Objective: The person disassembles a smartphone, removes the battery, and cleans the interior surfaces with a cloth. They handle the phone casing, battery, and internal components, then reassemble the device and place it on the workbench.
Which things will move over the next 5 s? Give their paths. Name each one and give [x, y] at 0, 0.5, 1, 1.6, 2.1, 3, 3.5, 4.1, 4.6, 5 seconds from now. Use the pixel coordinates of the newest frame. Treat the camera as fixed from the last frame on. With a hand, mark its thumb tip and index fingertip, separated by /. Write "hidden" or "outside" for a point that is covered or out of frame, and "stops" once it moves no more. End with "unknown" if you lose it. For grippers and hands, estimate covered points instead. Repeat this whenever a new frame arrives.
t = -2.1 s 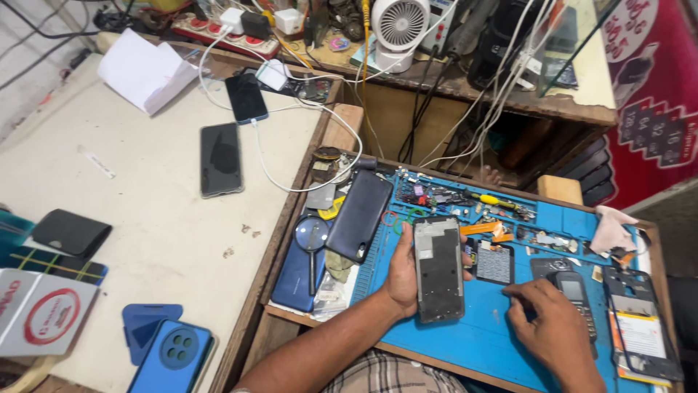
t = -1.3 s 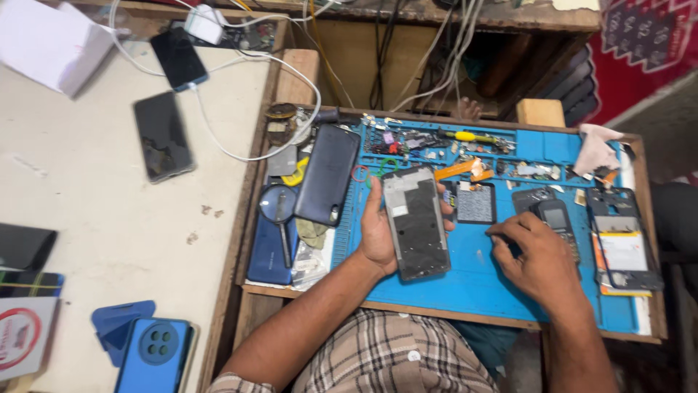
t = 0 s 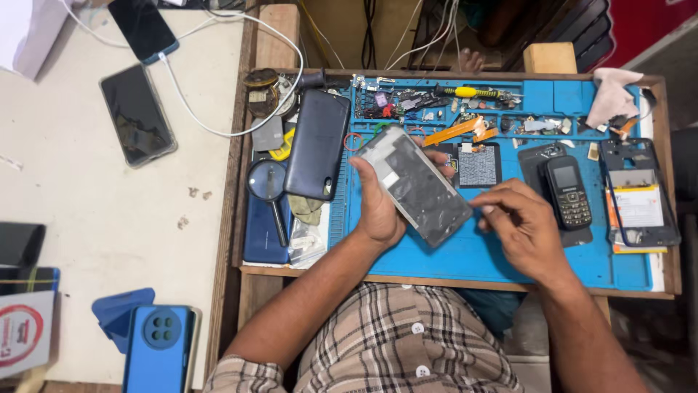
opened smartphone chassis: [414, 186] [429, 189] [432, 189] [461, 215] [442, 250] [436, 224] [438, 223] [449, 234] stops
left hand: [346, 161]/[418, 142] [412, 217]/[425, 143] [416, 214]/[426, 148] [453, 255]/[441, 158] [452, 212]/[474, 246] [433, 182]/[465, 186] [435, 179]/[469, 183] [441, 183]/[481, 201] [441, 185]/[475, 207] [441, 185]/[474, 209]
right hand: [486, 208]/[475, 203] [499, 197]/[486, 206] [502, 195]/[489, 205] [527, 194]/[515, 190] [493, 214]/[484, 207] [518, 181]/[512, 162] [511, 178]/[508, 163] [485, 170]/[492, 158] [475, 175]/[482, 166] [470, 182]/[475, 175]

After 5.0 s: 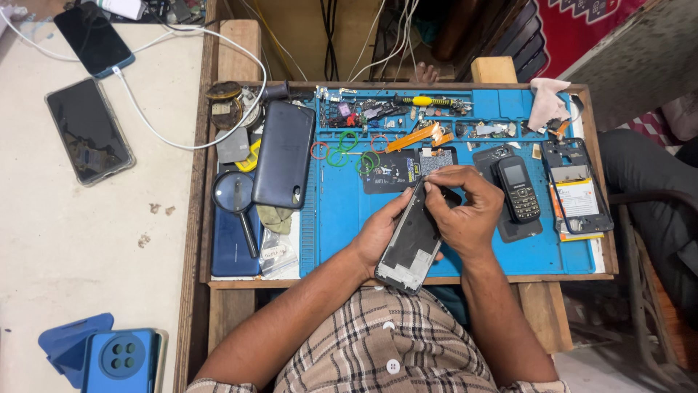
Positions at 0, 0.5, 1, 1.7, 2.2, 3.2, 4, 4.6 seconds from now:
opened smartphone chassis: [412, 237] [404, 245] [368, 235] [396, 255] [393, 246] [402, 219] [396, 240] [389, 242]
left hand: [405, 189]/[437, 211] [398, 195]/[430, 213] [364, 185]/[387, 191] [394, 200]/[422, 213] [390, 194]/[415, 208] [385, 189]/[427, 204] [389, 195]/[423, 213] [383, 191]/[419, 205]
right hand: [430, 185]/[434, 178] [428, 185]/[436, 180] [417, 201]/[421, 197] [412, 205]/[420, 197] [400, 206]/[407, 198] [372, 265]/[374, 263] [420, 187]/[428, 178] [415, 193]/[424, 189]

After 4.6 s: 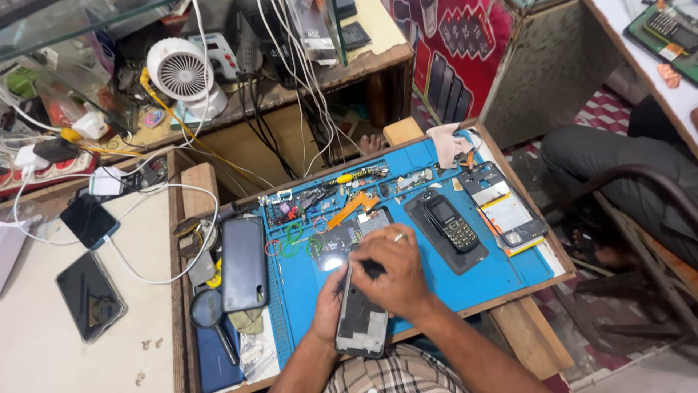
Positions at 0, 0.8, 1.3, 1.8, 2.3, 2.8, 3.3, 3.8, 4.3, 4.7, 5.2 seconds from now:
opened smartphone chassis: [363, 311] [355, 306] [350, 282] [361, 310] [364, 281] [347, 280] [345, 277] [358, 276] [368, 270] [368, 265] [378, 279]
left hand: [344, 266]/[379, 268] [336, 268]/[364, 268] [327, 264]/[368, 260] [339, 272]/[377, 278] [341, 263]/[379, 261] [308, 248]/[358, 235] [308, 245]/[352, 231] [318, 251]/[355, 228] [325, 249]/[368, 231] [332, 248]/[370, 236] [331, 246]/[375, 230]
right hand: [353, 263]/[358, 258] [345, 291]/[348, 293] [329, 340]/[335, 337] [357, 253]/[361, 246] [348, 328]/[349, 323] [410, 260]/[411, 253] [399, 271]/[395, 260] [413, 243]/[412, 236] [343, 250]/[341, 238] [341, 258]/[345, 252] [367, 247]/[368, 239]

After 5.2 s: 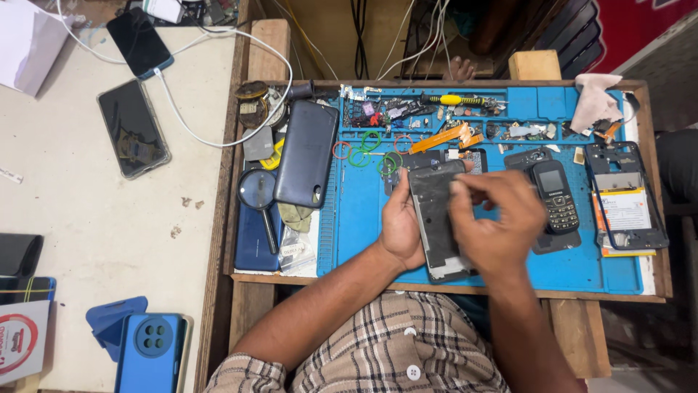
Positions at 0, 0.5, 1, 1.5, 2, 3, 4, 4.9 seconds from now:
opened smartphone chassis: [442, 222] [432, 210] [430, 208] [426, 202] [431, 201] [430, 201] [428, 203] [421, 205]
black phone back frame: [625, 196] [625, 196] [625, 196] [625, 196] [625, 196] [625, 196] [621, 193] [609, 191]
left hand: [401, 168]/[461, 167] [376, 161]/[444, 150] [425, 184]/[434, 147] [420, 180]/[429, 143] [410, 174]/[400, 139] [389, 162]/[419, 170] [455, 235]/[444, 171] [454, 231]/[440, 175]
right hand: [457, 185]/[464, 177] [492, 213]/[492, 209] [483, 225]/[483, 221] [485, 224]/[484, 219] [502, 228]/[500, 218] [489, 231]/[494, 221] [592, 223]/[645, 201] [586, 231]/[635, 191]

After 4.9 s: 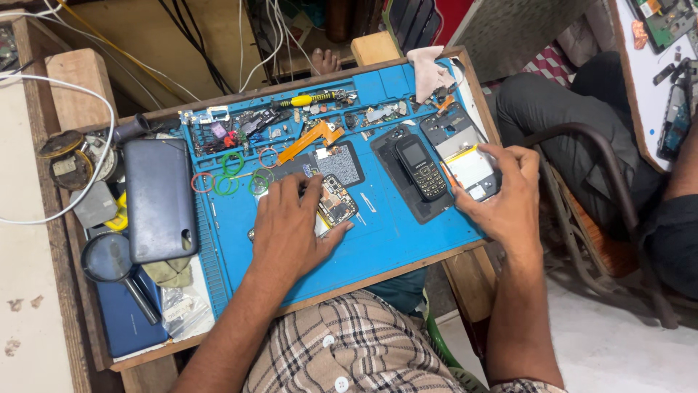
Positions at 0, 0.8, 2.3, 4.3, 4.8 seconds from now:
opened smartphone chassis: [316, 210] [317, 215] [297, 233] hidden hidden
black phone back frame: [464, 153] [472, 156] [447, 154] stops
left hand: [347, 229]/[317, 178] [325, 242]/[286, 176] [76, 6]/outside outside outside
right hand: [458, 192]/[483, 147] [459, 196]/[494, 142] [381, 207]/[398, 163] unknown

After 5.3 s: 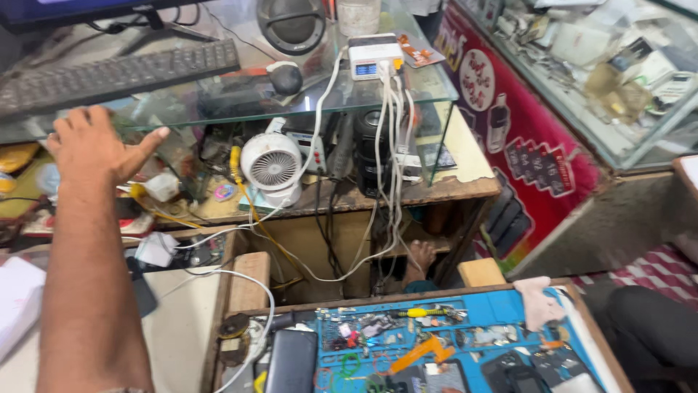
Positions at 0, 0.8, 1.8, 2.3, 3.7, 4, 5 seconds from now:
opened smartphone chassis: hidden outside [384, 386] outside outside outside outside
left hand: [161, 137]/[102, 113] [138, 99]/[101, 85] [159, 156]/[107, 113] outside/[396, 391] outside outside outside

